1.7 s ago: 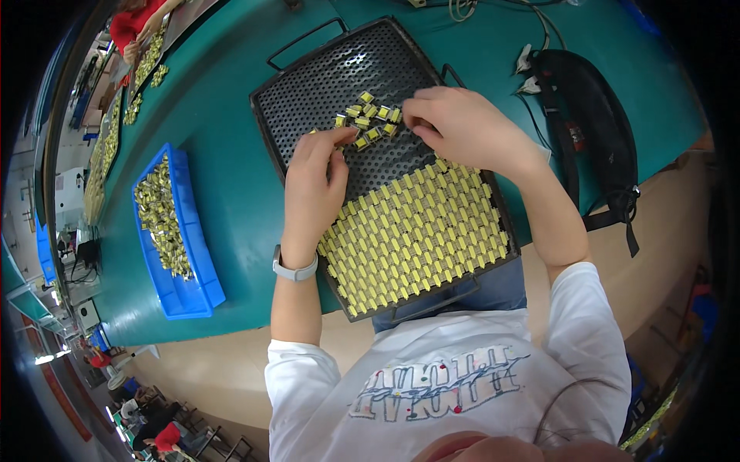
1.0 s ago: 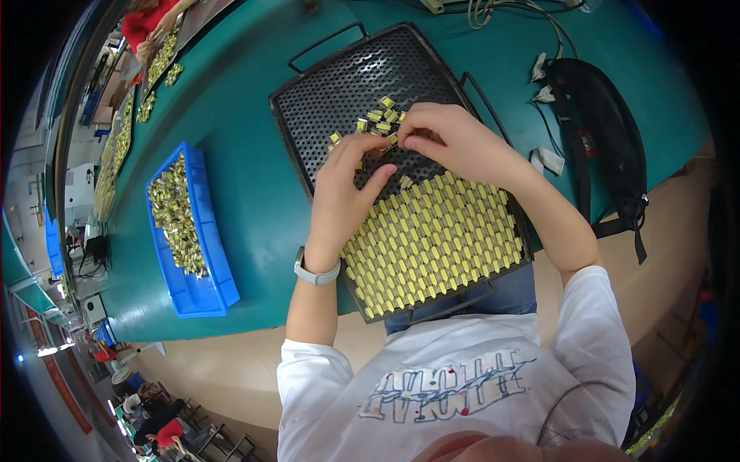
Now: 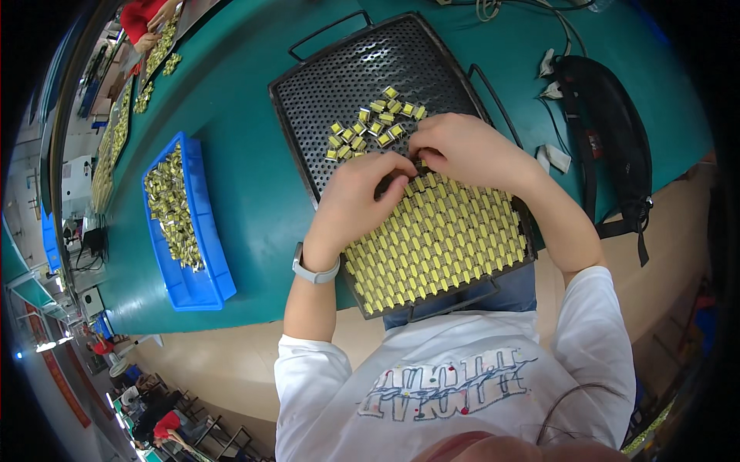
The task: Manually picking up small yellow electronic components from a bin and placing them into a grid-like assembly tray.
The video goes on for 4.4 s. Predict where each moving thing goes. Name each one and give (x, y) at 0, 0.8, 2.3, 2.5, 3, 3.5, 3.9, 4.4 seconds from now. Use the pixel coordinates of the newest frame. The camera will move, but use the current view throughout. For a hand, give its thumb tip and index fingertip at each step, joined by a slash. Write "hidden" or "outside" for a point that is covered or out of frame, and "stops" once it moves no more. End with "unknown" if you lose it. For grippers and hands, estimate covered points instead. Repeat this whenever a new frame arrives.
small yellow electronic component: hidden (400, 153) (396, 157) (398, 162) (389, 158) (386, 164) (396, 167) (440, 149)
left hand: (399, 180)/(405, 171) (399, 168)/(389, 144) (395, 168)/(370, 162) (398, 172)/(379, 158) (387, 163)/(375, 152) (380, 162)/(378, 145) (387, 160)/(377, 128) (356, 142)/(357, 132)
right hand: (425, 158)/(421, 154) (411, 150)/(402, 143) (408, 156)/(400, 149) (406, 157)/(405, 152) (401, 151)/(399, 142) (404, 163)/(402, 149) (407, 175)/(395, 154) (446, 151)/(441, 141)

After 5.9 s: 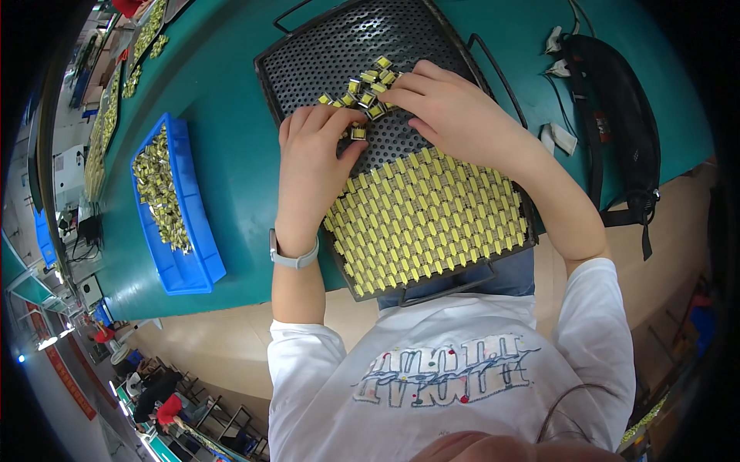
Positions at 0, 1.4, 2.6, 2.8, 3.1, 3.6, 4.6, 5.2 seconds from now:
small yellow electronic component: hidden (389, 129) (407, 104) (399, 114) (399, 120) (400, 122) (389, 113) (393, 120)
small yellow electronic component: hidden hidden (355, 120) (365, 131) (376, 140) (378, 143) (363, 119) (377, 124)
left hand: (360, 145)/(360, 124) (383, 144)/(372, 125) (369, 133)/(351, 79) (379, 141)/(356, 93) (387, 150)/(364, 122) (390, 156)/(369, 126) (374, 134)/(356, 100) (374, 134)/(368, 110)
right hand: (415, 120)/(390, 99) (395, 140)/(381, 118) (401, 123)/(382, 106) (397, 132)/(379, 118) (396, 139)/(381, 125) (397, 143)/(386, 130) (401, 122)/(380, 102) (394, 136)/(385, 113)

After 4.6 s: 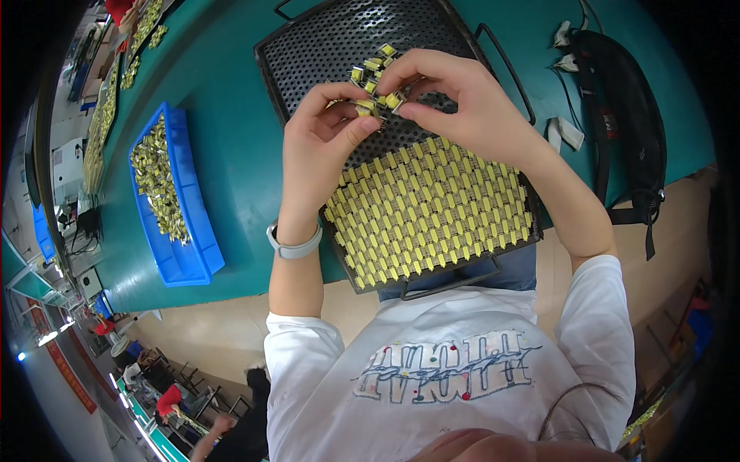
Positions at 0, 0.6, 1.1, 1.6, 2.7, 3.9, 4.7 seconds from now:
small yellow electronic component: hidden hidden hidden hidden (384, 98) (384, 98) (386, 116)
small yellow electronic component: (393, 102) (397, 108) (429, 95) hidden hidden hidden hidden
small yellow electronic component: (365, 107) (381, 113) (415, 100) (427, 124) hidden hidden hidden
left hand: (377, 123)/(359, 88) (377, 123)/(371, 98) (395, 131)/(397, 103) (402, 143)/(414, 116) (372, 127)/(377, 109) (381, 134)/(381, 116) (379, 120)/(369, 92)
right hand: (405, 110)/(384, 90) (398, 125)/(388, 101) (423, 106)/(408, 86) (427, 119)/(422, 111) (422, 124)/(417, 123) (427, 124)/(424, 118) (404, 123)/(389, 100)

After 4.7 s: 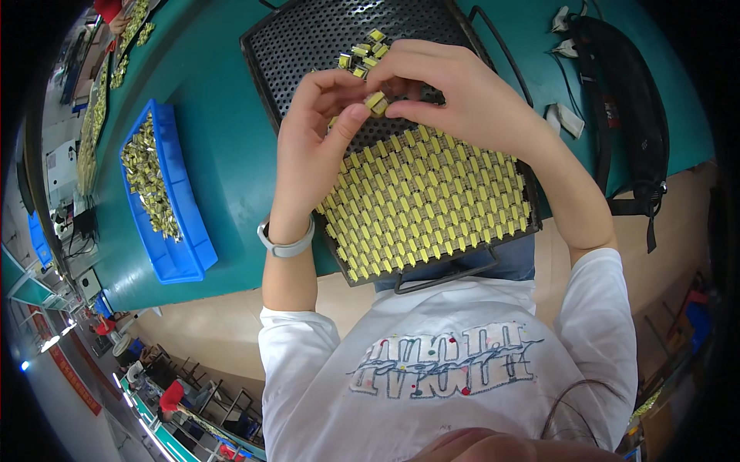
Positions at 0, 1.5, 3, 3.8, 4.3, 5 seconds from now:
small yellow electronic component: (376, 104) (478, 80) (437, 246) (440, 292) (450, 345) (454, 372)
left hand: (368, 108)/(357, 79) (379, 254)/(378, 250) (431, 251)/(448, 199) (420, 304)/(428, 274) (435, 372)/(444, 318) (446, 373)/(449, 336)
right hand: (394, 111)/(378, 87) (486, 108)/(487, 80) (443, 263)/(446, 256) (448, 306)/(458, 285) (457, 343)/(468, 354) (462, 383)/(463, 358)

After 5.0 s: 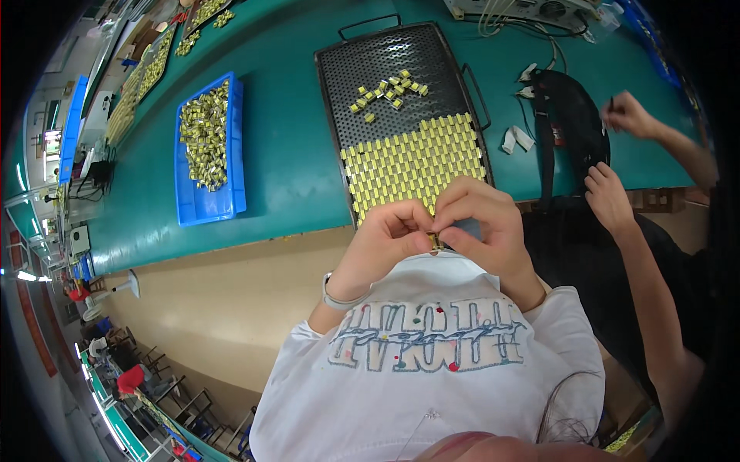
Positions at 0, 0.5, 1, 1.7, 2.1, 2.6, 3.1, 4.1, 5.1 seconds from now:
small yellow electronic component: (434, 241) (426, 234) (419, 234) (410, 237) (404, 236) (393, 209) (390, 203) (390, 209) (394, 208)
left hand: (429, 242)/(430, 231) (416, 236)/(421, 228) (412, 230)/(415, 227) (399, 232)/(406, 226) (397, 239)/(404, 226) (389, 215)/(391, 206) (387, 201)/(386, 191) (392, 216)/(380, 199) (395, 212)/(383, 196)
right hand: (439, 240)/(439, 227) (435, 229)/(431, 219) (431, 229)/(428, 221) (420, 233)/(421, 225) (411, 234)/(409, 228) (403, 212)/(402, 207) (404, 214)/(408, 201) stops

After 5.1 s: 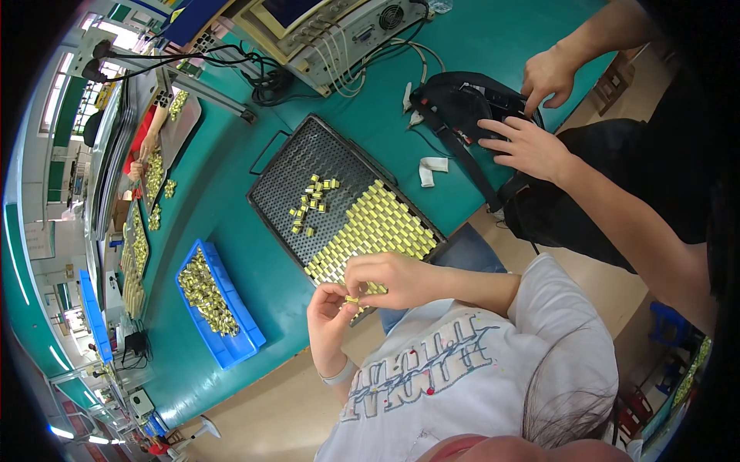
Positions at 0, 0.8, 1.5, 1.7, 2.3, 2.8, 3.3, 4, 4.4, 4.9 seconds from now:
small yellow electronic component: (351, 300) (344, 304) (357, 308) (354, 308) (357, 311) (371, 303) (369, 291) (370, 277) (361, 296) (363, 286)
left hand: (354, 303)/(343, 293) (348, 309)/(337, 292) (378, 317)/(345, 293) (375, 318)/(344, 294) (371, 321)/(346, 303) (383, 311)/(367, 297) (382, 298)/(365, 284) (374, 282)/(366, 268) (370, 302)/(352, 286) (372, 292)/(357, 278)
right hand: (361, 307)/(359, 295) (357, 308)/(356, 297) (370, 310)/(361, 300) (368, 310)/(360, 300) (368, 308)/(359, 300) (377, 304)/(374, 297) (372, 290)/(372, 285) (377, 278)/(376, 270) (372, 295)/(367, 286) (377, 287)/(371, 278)

